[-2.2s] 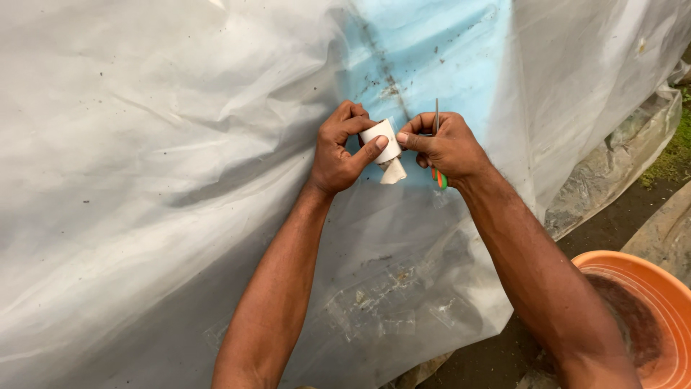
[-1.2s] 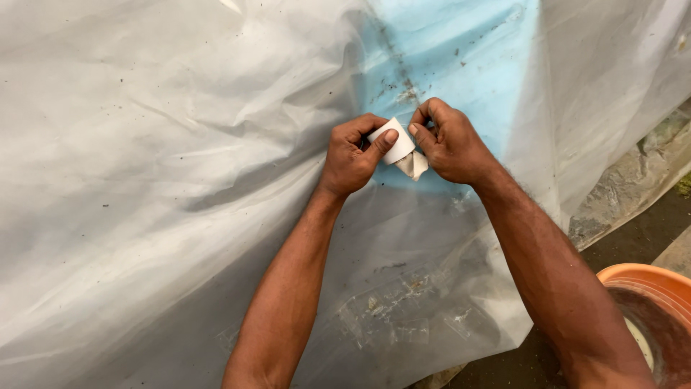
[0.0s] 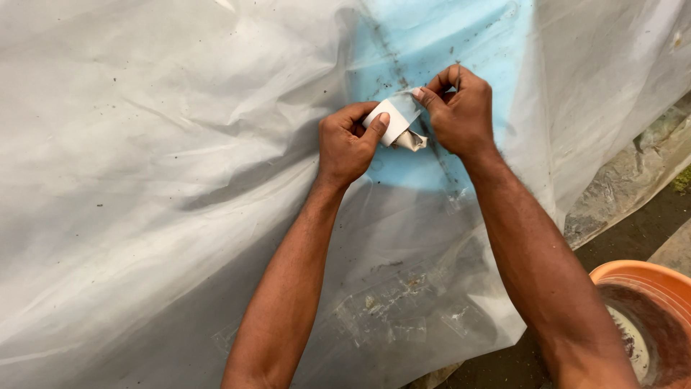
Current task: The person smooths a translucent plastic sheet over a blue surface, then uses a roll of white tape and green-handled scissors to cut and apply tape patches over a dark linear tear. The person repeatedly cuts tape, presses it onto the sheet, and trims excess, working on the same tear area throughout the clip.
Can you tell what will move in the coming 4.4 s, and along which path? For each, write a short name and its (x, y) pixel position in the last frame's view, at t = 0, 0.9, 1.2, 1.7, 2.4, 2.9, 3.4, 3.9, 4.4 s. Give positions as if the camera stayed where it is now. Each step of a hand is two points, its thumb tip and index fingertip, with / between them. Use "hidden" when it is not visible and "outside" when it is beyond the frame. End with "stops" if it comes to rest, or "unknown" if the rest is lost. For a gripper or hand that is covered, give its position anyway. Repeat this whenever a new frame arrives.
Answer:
green-handled scissors: (458, 95) (451, 89) (449, 87) (447, 88) (446, 85) (446, 83) (448, 77) (450, 70) (454, 67)
right hand: (417, 89)/(429, 93) (411, 88)/(430, 89) (406, 89)/(430, 88) (407, 88)/(430, 90) (401, 91)/(430, 90) (400, 86)/(431, 89) (426, 73)/(444, 82) (397, 82)/(437, 84) (412, 72)/(437, 84)

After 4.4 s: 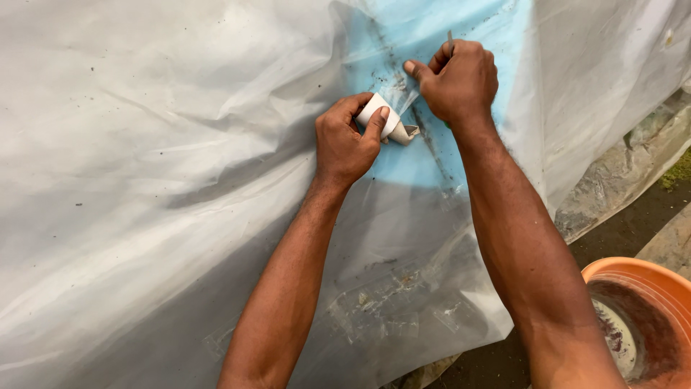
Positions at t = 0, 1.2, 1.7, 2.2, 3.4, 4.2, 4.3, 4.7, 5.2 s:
green-handled scissors: (451, 63) hidden hidden (432, 70) (421, 76) (454, 112) (450, 103) (434, 65) (450, 82)
left hand: (384, 109)/(376, 99) (387, 111)/(377, 100) (391, 110)/(376, 101) (393, 110)/(378, 104) (380, 115)/(372, 114) (380, 119)/(365, 110) (381, 120)/(361, 104) (383, 120)/(366, 101) (380, 121)/(367, 101)
right hand: (408, 67)/(434, 80) (410, 94)/(442, 82) (403, 93)/(437, 81) (389, 91)/(426, 80) (388, 105)/(422, 77) (410, 94)/(436, 86) (391, 101)/(433, 88) (382, 95)/(431, 83) (408, 65)/(436, 80)

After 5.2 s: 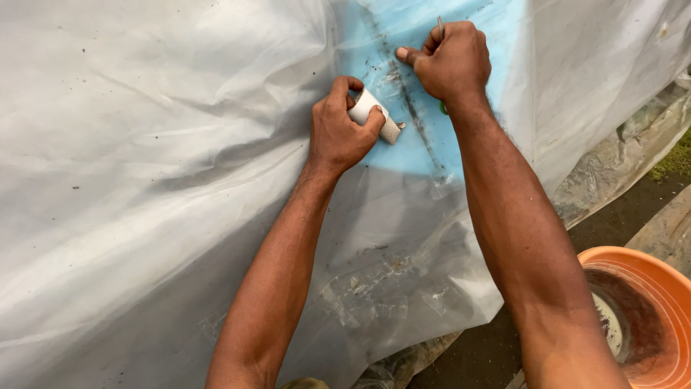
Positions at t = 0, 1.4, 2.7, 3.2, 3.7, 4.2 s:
green-handled scissors: (443, 70) (406, 234) (425, 141) (417, 135) (412, 129) (408, 125)
right hand: (401, 53)/(428, 68) (419, 248)/(404, 247) (429, 161)/(427, 153) (419, 154)/(424, 150) (413, 148)/(417, 144) (408, 145)/(412, 140)

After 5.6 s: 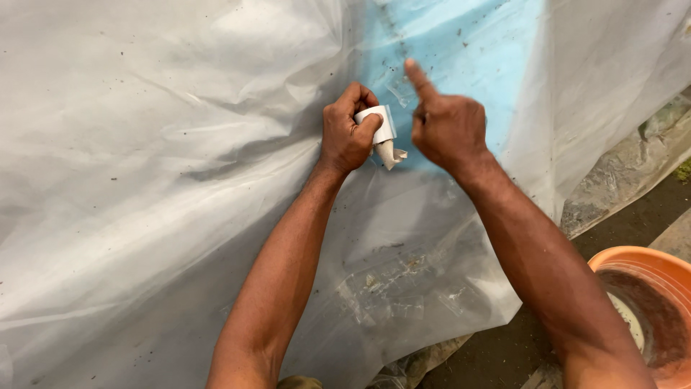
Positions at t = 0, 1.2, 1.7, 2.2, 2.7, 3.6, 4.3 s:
green-handled scissors: hidden (407, 130) (424, 136) (408, 144) (463, 102) hidden (561, 269)
left hand: (373, 116)/(374, 110) (366, 121)/(367, 118) (362, 120)/(362, 118) (363, 117)/(363, 116) (367, 120)/(367, 118) (370, 121)/(368, 118) (356, 122)/(357, 118)
right hand: (421, 110)/(415, 70) (414, 127)/(391, 83) (431, 135)/(407, 96) (420, 144)/(394, 103) (461, 107)/(445, 61) (453, 100)/(427, 54) (547, 237)/(535, 235)

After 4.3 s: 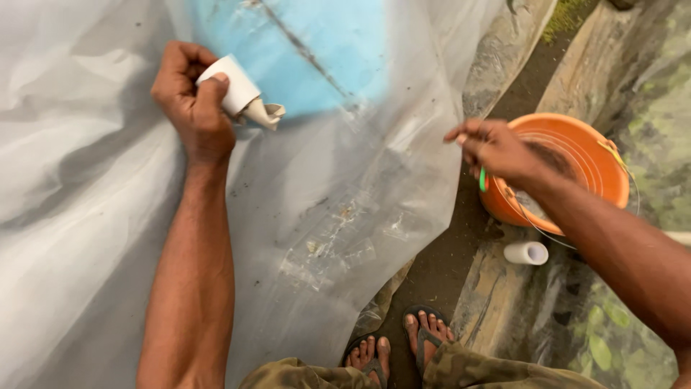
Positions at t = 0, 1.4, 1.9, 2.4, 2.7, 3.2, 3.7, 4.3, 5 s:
white tape roll: (229, 86) (306, 133) (311, 141) (307, 138) (304, 133) (305, 135) (301, 134) (300, 132) (310, 143)
green-handled scissors: (475, 162) (377, 145) (377, 88) (508, 116) (463, 148) (402, 191) (433, 185) (449, 232) hidden
left hand: (213, 79)/(213, 73) (301, 127)/(313, 99) (309, 136)/(324, 101) (303, 133)/(317, 104) (298, 130)/(314, 101) (297, 132)/(312, 103) (294, 130)/(307, 100) (292, 127)/(305, 100) (302, 137)/(316, 111)
right hand: (456, 136)/(446, 139) (369, 149)/(365, 104) (353, 96)/(382, 104) (479, 100)/(477, 93) (435, 162)/(433, 155) (398, 197)/(400, 153) (433, 191)/(433, 172) (437, 209)/(434, 208) (368, 179)/(359, 178)

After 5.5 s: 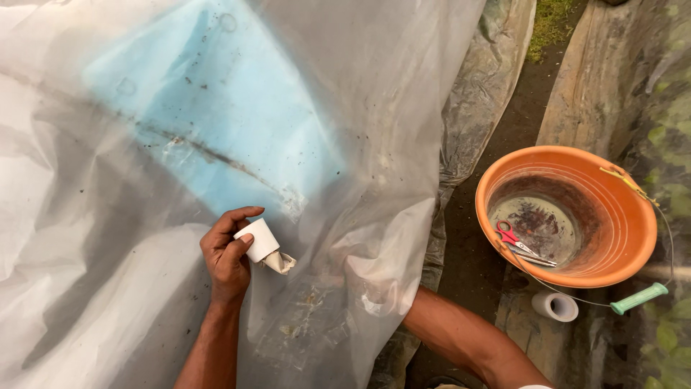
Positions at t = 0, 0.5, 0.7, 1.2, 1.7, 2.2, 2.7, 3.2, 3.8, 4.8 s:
white tape roll: (256, 240) (252, 241) (250, 240) (248, 247) (248, 246) (247, 245) (248, 247) (247, 242) (342, 217) (396, 253)
green-handled scissors: hidden hidden hidden (438, 313) (428, 248) (418, 185) (408, 124) (445, 212) (498, 336) (645, 205)
blue plastic box: (216, 111) (224, 116) (266, 146) (390, 199) (428, 158) (448, 152) stops
orange bucket: (565, 217) (565, 217) (565, 217) (565, 217) (565, 217) (565, 217) (565, 217) (565, 217) (565, 217) (560, 150)
left hand: (246, 239)/(258, 211) (241, 241)/(252, 211) (239, 241)/(249, 212) (236, 247)/(247, 216) (238, 245)/(247, 218) (237, 242)/(243, 215) (241, 244)/(246, 218) (237, 241)/(246, 211) (335, 208)/(342, 191) (396, 248)/(391, 231)
right hand: (339, 245)/(326, 246) (331, 246)/(315, 247) (350, 246)/(333, 246) (434, 263)/(415, 255) (444, 218)/(426, 212) (423, 177)/(430, 171) (417, 131)/(397, 100) (400, 220)/(392, 205) (481, 319)/(484, 337) (643, 177)/(641, 180)

